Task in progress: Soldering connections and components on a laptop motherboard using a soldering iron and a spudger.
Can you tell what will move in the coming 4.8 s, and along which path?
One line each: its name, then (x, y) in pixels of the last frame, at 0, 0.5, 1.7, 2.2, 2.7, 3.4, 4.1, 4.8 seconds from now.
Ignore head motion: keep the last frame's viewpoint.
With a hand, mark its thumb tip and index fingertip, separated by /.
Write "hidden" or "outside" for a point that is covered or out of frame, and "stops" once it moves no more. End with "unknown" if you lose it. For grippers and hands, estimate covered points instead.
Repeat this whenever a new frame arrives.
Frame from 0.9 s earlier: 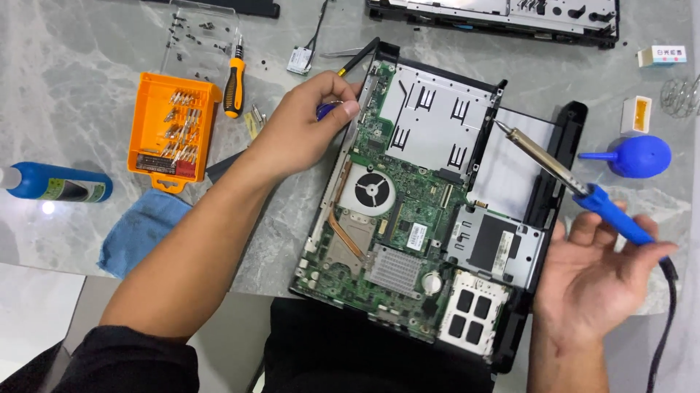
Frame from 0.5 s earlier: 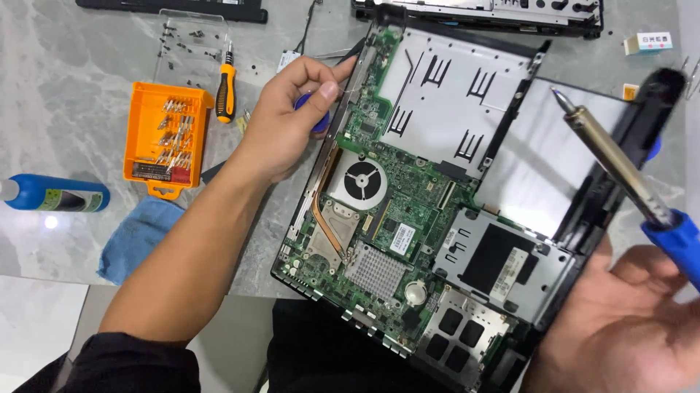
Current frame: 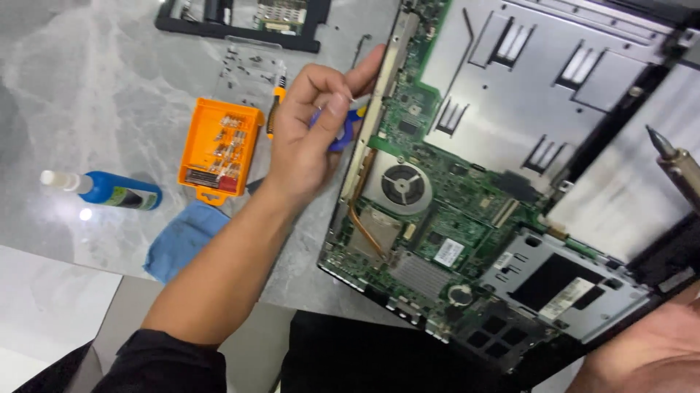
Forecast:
open laptop base with green motherboard: (502, 213) (507, 200) (480, 205) (482, 209) (481, 227) (463, 263) (462, 278) (445, 297)
blue spool of solder wire: (335, 129) (341, 116) (326, 123) (325, 127) (315, 138) (336, 156) (333, 194) (240, 162)
left hand: (344, 99)/(344, 104) (357, 94)/(358, 102) (339, 104)/(345, 107) (339, 108)/(345, 109) (324, 119)/(337, 115) (365, 149)/(366, 148) (362, 198)/(366, 183) (256, 151)/(259, 149)

